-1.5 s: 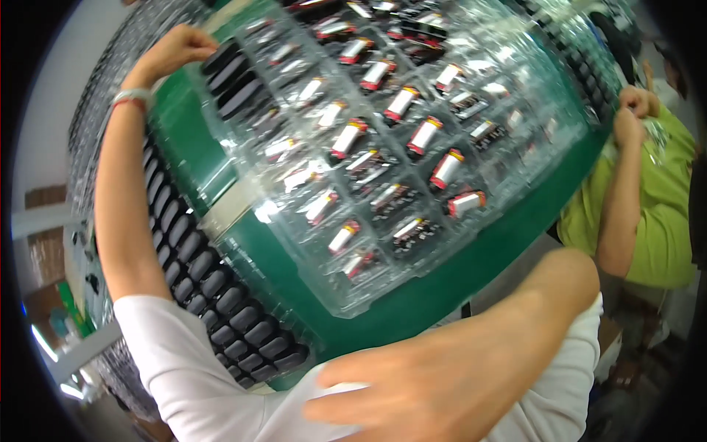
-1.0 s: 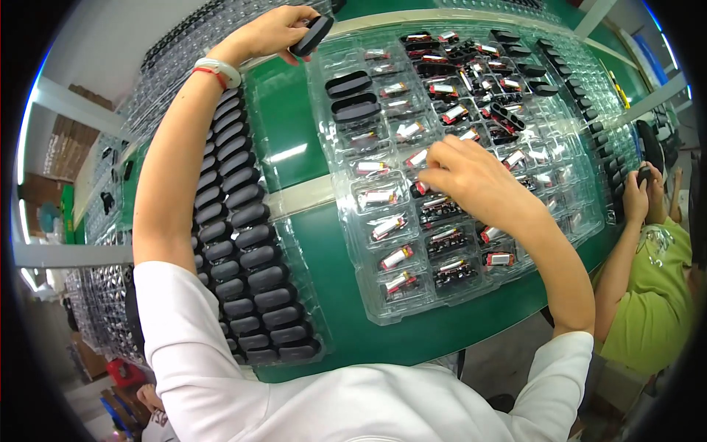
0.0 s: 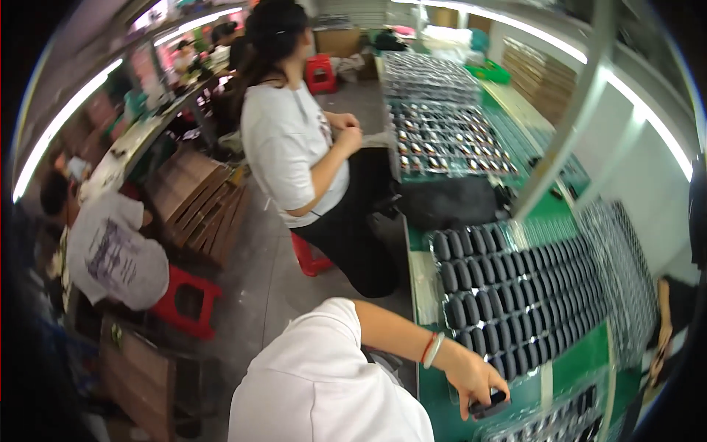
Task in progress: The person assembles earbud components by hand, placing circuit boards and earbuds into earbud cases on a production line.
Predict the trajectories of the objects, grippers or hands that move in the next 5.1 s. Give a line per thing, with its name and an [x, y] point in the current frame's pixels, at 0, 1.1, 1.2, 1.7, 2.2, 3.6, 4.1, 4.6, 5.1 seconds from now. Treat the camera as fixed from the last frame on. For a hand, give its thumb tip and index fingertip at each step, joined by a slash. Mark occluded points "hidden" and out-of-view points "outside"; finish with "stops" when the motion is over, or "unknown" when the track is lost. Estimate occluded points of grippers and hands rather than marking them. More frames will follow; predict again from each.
black earbud case shell: [489, 404] [495, 433] outside [494, 439] [508, 424] [495, 432] [488, 440] outside outside
left hand: [485, 406]/[506, 405] [496, 423]/outside [489, 432]/outside [499, 433]/outside [507, 397]/[512, 432] [501, 410]/outside [493, 432]/outside outside outside

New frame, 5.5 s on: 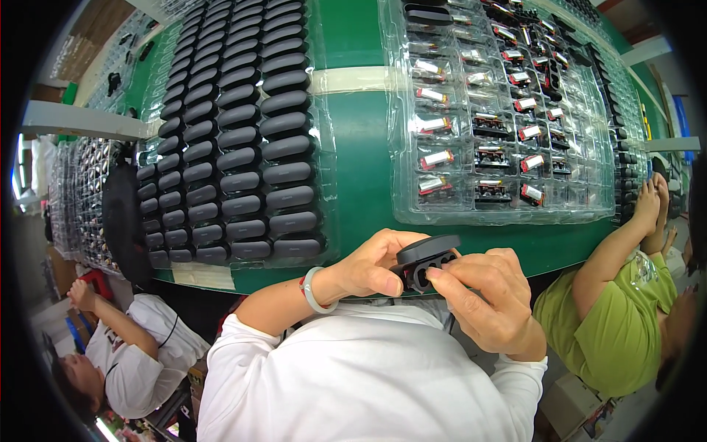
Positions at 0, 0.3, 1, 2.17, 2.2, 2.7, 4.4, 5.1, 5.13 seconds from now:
black earbud case shell: [425, 260] [426, 261] [427, 265] [430, 265] [430, 265] [433, 271] [428, 288] [429, 275] [429, 273]
black insert with circuit board and battery: [428, 274] [428, 276] [428, 279] [434, 279] [434, 279] [436, 285] [430, 308] [421, 290] [421, 289]
left hand: [397, 293]/[452, 256] [396, 298]/[452, 257] [392, 300]/[451, 261] [392, 298]/[453, 261] [392, 298]/[453, 261] [393, 304]/[457, 264] [390, 328]/[458, 279] [391, 316]/[457, 271] [390, 312]/[458, 269]
right hand: [447, 295]/[435, 274] [445, 299]/[434, 275] [446, 300]/[435, 276] [448, 305]/[435, 282] [448, 305]/[435, 282] [448, 308]/[436, 288] [440, 319]/[431, 307] [433, 308]/[423, 290] [433, 305]/[424, 287]

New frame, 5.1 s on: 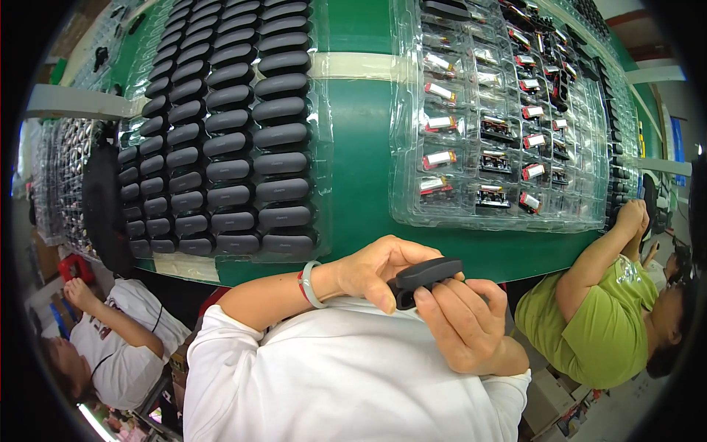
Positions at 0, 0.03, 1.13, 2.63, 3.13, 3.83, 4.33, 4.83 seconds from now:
black earbud case shell: [426, 280] [426, 278] [412, 285] [394, 253] [106, 144] hidden hidden hidden
left hand: [389, 324]/[452, 275] [389, 319]/[452, 273] [389, 279]/[412, 245] [381, 277]/[393, 234] [124, 147]/[122, 126] outside outside outside
right hand: [428, 313]/[420, 296] [427, 310]/[421, 293] [429, 285]/[444, 257] [399, 276]/[410, 240] [373, 268]/[365, 245] [367, 283]/[359, 254] [443, 281]/[446, 249] [500, 149]/[500, 136]

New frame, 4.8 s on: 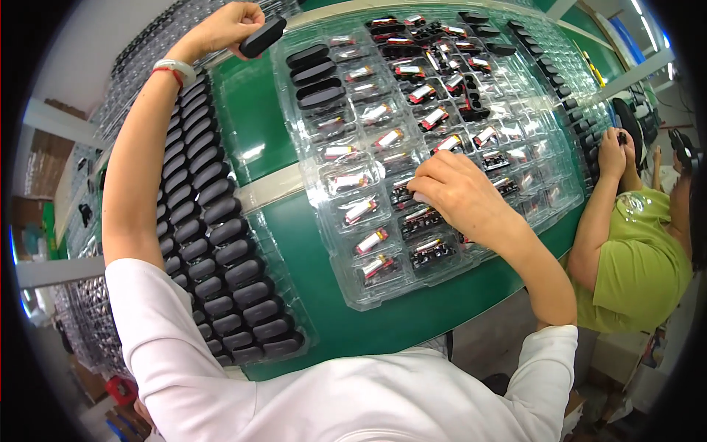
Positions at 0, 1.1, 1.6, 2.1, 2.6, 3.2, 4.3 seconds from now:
black earbud case shell: [262, 36] [313, 340] [356, 348] [362, 336] [380, 325] [404, 333] [371, 331]
black insert with circuit board and battery: [407, 193] [419, 309] [404, 302] [424, 331] [401, 353] [442, 343] [384, 353]
left hand: [261, 29]/[254, 30] [306, 345]/[320, 301] [352, 362]/[353, 321] [368, 356]/[360, 319] [382, 351]/[386, 318] [377, 367]/[416, 307] [344, 368]/[397, 312]
right hand: [426, 198]/[420, 187] [430, 315]/[420, 317] [428, 307]/[418, 292] [431, 337]/[425, 336] [401, 361]/[399, 361] [426, 346]/[435, 340] [405, 366]/[393, 361]

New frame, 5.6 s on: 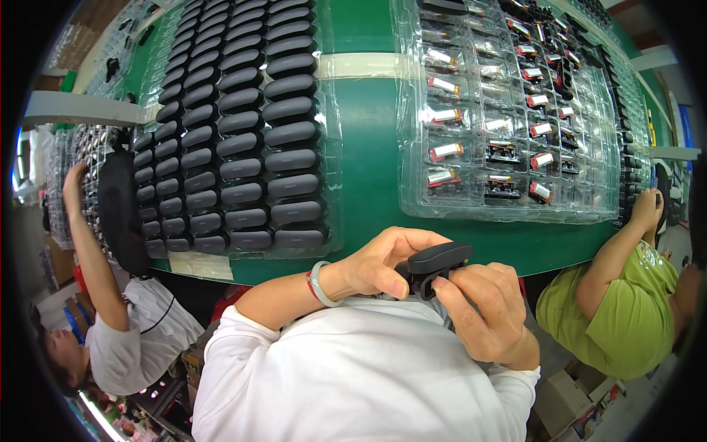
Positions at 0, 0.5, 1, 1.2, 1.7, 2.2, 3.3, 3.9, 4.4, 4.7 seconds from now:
black earbud case shell: [436, 266] [438, 268] [436, 280] [436, 282] [434, 283] [432, 280] [458, 246] [432, 253] [425, 258] [435, 234]
black insert with circuit board and battery: [435, 284] [436, 285] [434, 301] [430, 303] [436, 303] [422, 302] [438, 258] [433, 252] [429, 247] [427, 244]
left hand: [400, 300]/[459, 255] [402, 297]/[461, 256] [399, 314]/[462, 266] [397, 317]/[461, 267] [393, 318]/[461, 265] [395, 311]/[459, 264] [425, 268]/[461, 240] [416, 261]/[435, 217] [393, 249]/[419, 221] [413, 267]/[421, 230]
right hand: [446, 300]/[439, 282] [445, 299]/[440, 284] [445, 308]/[440, 297] [444, 314]/[438, 302] [443, 316]/[439, 306] [441, 313]/[434, 298] [448, 274]/[446, 259] [439, 263]/[454, 221] [429, 250]/[438, 222] [458, 247]/[436, 229]

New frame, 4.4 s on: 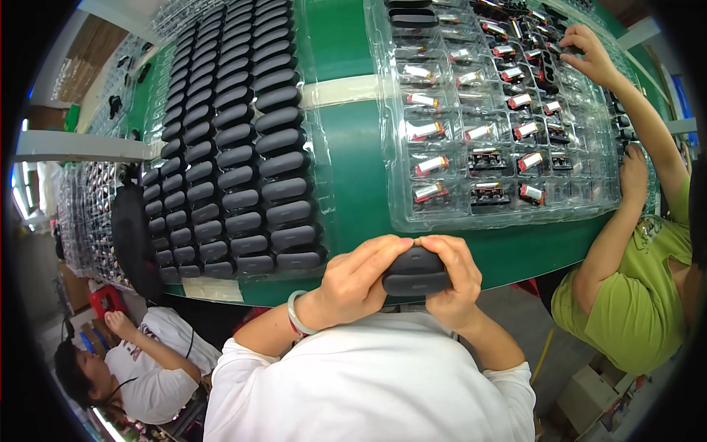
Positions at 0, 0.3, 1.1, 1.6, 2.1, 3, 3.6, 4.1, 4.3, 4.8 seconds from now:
black earbud case shell: [416, 272] [424, 249] [412, 259] [148, 165] [156, 161] hidden hidden hidden hidden hidden
black earbud case shell: hidden hidden outside outside outside outside outside [333, 80] [333, 243] [378, 284]
black insert with circuit board and battery: [487, 161] [487, 161] [487, 161] [487, 161] [487, 161] [487, 161] [487, 161] [510, 178] [477, 253] [440, 251]
left hand: [386, 266]/[406, 238] [405, 281]/[410, 246] [397, 283]/[399, 243] [154, 177]/[148, 160] [146, 175]/[150, 154] outside outside [297, 92]/[341, 70] [322, 243]/[348, 202] [368, 296]/[380, 255]
right hand: [422, 264]/[425, 237] [446, 259]/[426, 244] [415, 278]/[432, 241] [360, 307]/[345, 267] [368, 402]/[292, 398] [513, 329]/[508, 286] [513, 206]/[511, 182] [521, 179]/[517, 172] [494, 247]/[479, 241] [468, 275]/[467, 264]

